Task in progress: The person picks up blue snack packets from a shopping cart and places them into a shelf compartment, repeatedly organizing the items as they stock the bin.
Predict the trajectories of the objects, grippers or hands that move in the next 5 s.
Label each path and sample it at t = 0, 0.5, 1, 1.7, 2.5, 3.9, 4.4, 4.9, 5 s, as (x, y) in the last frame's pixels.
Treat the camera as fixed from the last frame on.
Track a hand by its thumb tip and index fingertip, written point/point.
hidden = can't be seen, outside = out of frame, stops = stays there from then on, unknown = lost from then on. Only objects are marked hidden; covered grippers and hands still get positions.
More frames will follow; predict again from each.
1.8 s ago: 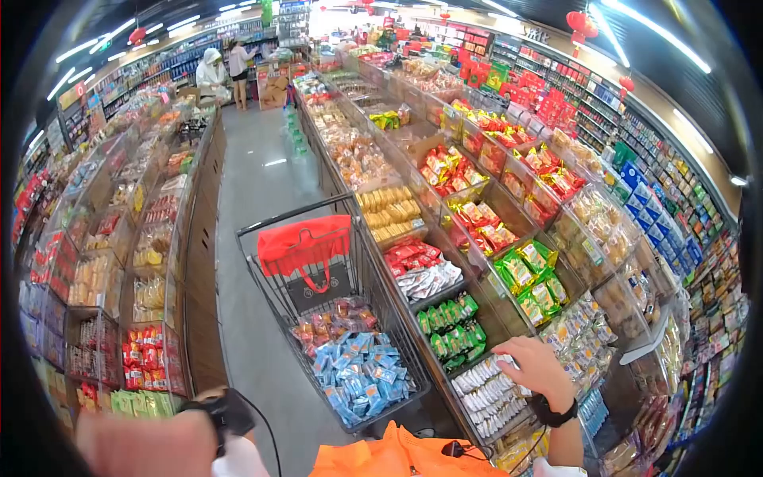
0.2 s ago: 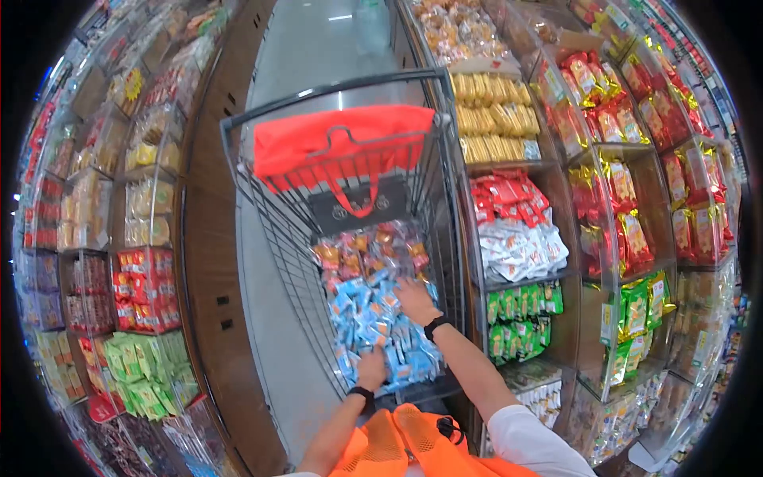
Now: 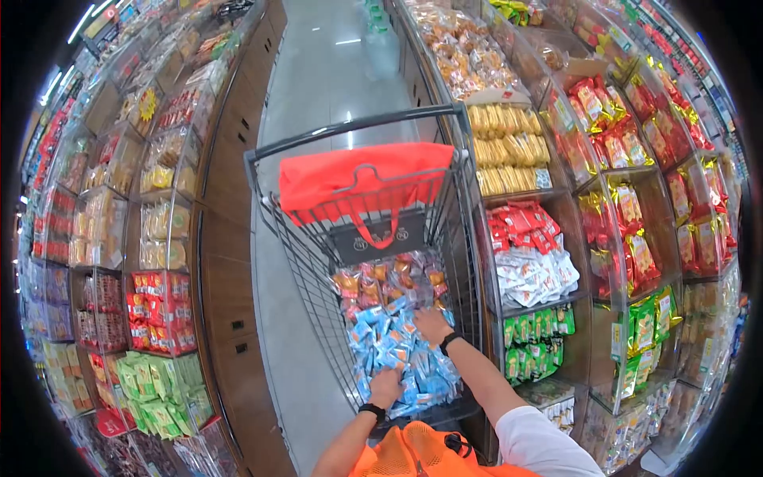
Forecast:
bunch of blue snack packets: hidden (403, 336) (410, 340) (421, 357) (530, 441) outside outside outside outside
left hand: (401, 384)/(396, 371) (395, 354)/(391, 335) (392, 342)/(383, 328) (394, 352)/(384, 337) (512, 437)/(520, 414) outside outside outside outside
right hand: (423, 329)/(417, 321) (424, 343)/(418, 324) (419, 351)/(441, 335) (455, 396)/(464, 371) (524, 469)/(535, 444) outside outside outside outside

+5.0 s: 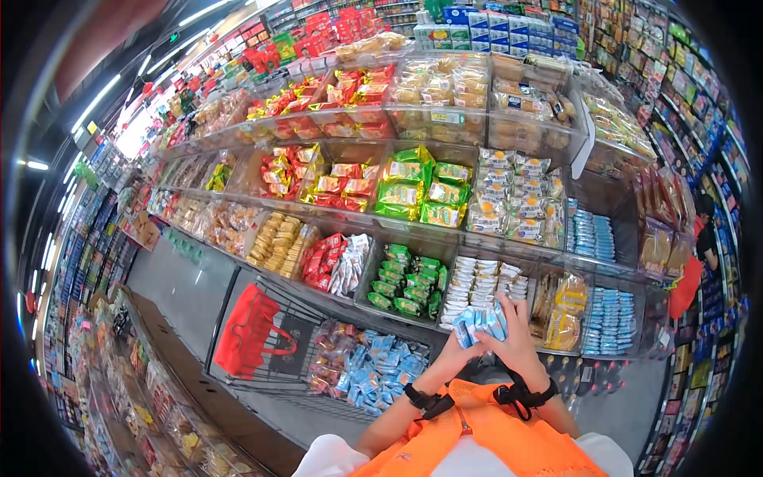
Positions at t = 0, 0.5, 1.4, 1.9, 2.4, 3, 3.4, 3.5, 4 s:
bunch of blue snack packets: (480, 323) (474, 305) (584, 205) (565, 209) stops
small bunch of blue snack packets: hidden hidden (511, 266) (497, 275) (511, 273) (494, 292) (498, 292) (497, 295) (490, 278)
left hand: (488, 341)/(487, 325) (488, 321)/(481, 302) (528, 272)/(513, 252) (513, 278)/(495, 265) (526, 275)/(512, 266) (507, 294)/(494, 283) (512, 296)/(499, 286) (515, 306)/(504, 290) (504, 280)/(490, 267)
right hand: (482, 333)/(504, 295) (489, 314)/(501, 287) (587, 221)/(593, 195) (569, 224)/(565, 206) (572, 230)/(562, 210) (568, 223)/(566, 197) (569, 223)/(570, 196) (572, 217)/(578, 195) (577, 213)/(577, 211)

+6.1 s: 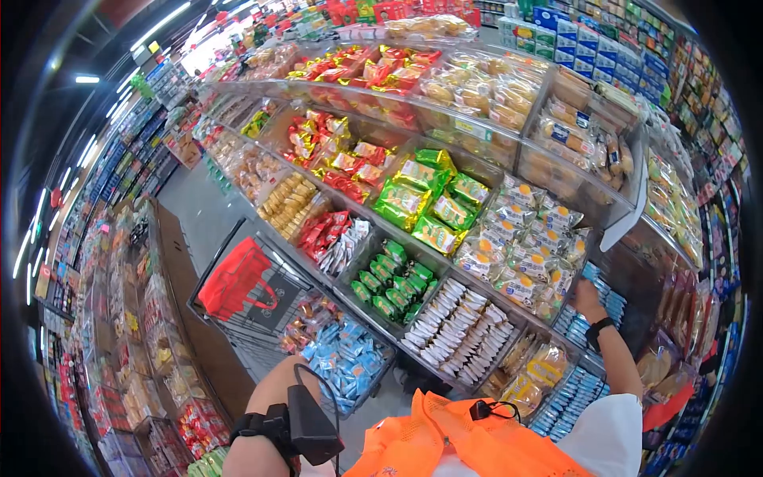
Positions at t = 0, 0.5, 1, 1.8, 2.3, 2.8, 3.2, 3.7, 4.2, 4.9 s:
bunch of blue snack packets: hidden hidden hidden hidden hidden hidden hidden hidden (339, 382) (331, 360)

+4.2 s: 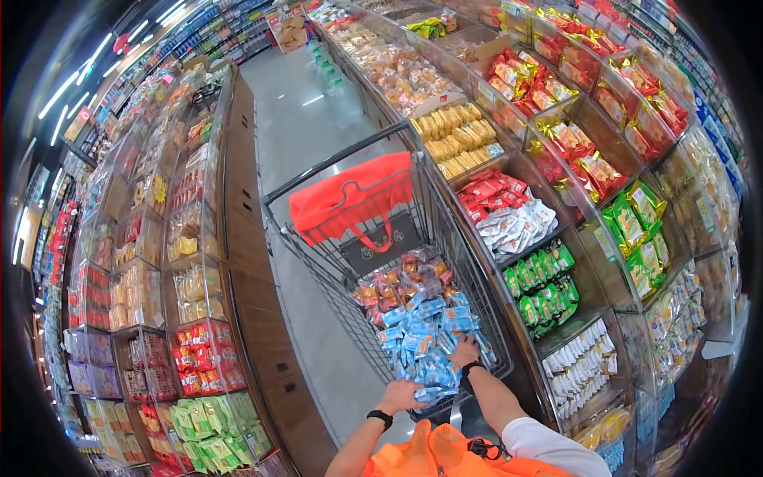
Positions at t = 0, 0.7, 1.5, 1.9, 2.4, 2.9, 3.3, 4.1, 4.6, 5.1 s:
bunch of blue snack packets: (436, 376) (466, 361) (541, 326) (561, 341) (562, 350) (566, 360) (568, 358) (564, 374) (555, 371) (546, 382)
left hand: (428, 406)/(421, 389) (440, 387)/(425, 380) (545, 345)/(530, 318) (559, 378)/(563, 342) (550, 364)/(556, 352) (549, 372)/(567, 352) (548, 381)/(547, 377) (549, 386)/(561, 347) (536, 376)/(540, 335) (529, 395)/(539, 373)
right hand: (449, 354)/(462, 337) (499, 360)/(501, 341) (551, 347)/(555, 328) (560, 355)/(558, 338) (556, 363)/(569, 345) (559, 368)/(565, 354) (555, 369)/(568, 351) (562, 383)/(564, 367) (551, 388)/(557, 368) (543, 411)/(566, 369)

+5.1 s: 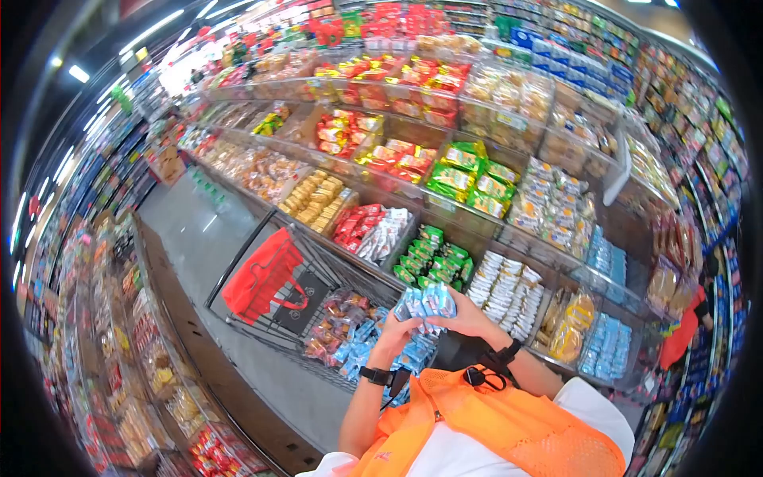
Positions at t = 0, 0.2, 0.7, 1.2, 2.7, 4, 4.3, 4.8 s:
bunch of blue snack packets: (426, 305) (444, 307) (524, 277) (603, 255) (599, 261) (591, 266) (589, 264) (602, 272)
left hand: (421, 321)/(422, 305) (445, 328)/(444, 301) (522, 287)/(512, 270) (588, 254)/(594, 252) (590, 251)/(592, 252) (584, 272)/(585, 266) (584, 273)/(582, 273) (592, 277)/(587, 277)
right hand: (430, 321)/(435, 290) (446, 320)/(454, 289) (538, 282)/(551, 267) (599, 273)/(619, 243) (617, 277)/(608, 254) (600, 272)/(595, 274) (595, 271)/(592, 274) (600, 269)/(601, 267)

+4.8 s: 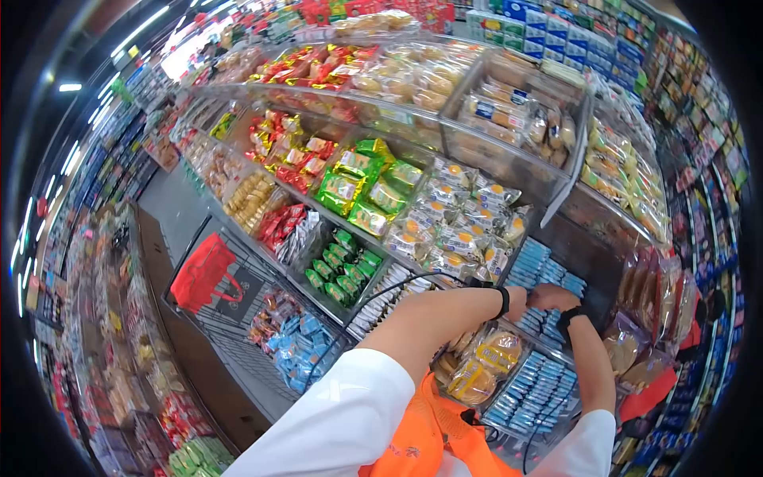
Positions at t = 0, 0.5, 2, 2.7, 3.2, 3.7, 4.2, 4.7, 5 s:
bunch of blue snack packets: hidden hidden hidden hidden hidden (295, 348) (294, 347) (284, 329) (298, 332)
left hand: (515, 317)/(510, 315) (486, 319)/(493, 318) (300, 393)/(298, 390) (298, 384)/(298, 381) (299, 364)/(289, 339) (293, 357)/(290, 336) (293, 357)/(291, 346) (283, 341)/(288, 337) (290, 337)/(299, 321)
right hand: (528, 309)/(536, 304) (537, 301)/(542, 290) (366, 340)/(364, 334) (355, 366)/(353, 360) (305, 359)/(300, 336) (300, 360)/(301, 340) (290, 357)/(303, 344) (280, 337)/(299, 324) (292, 333)/(316, 317)

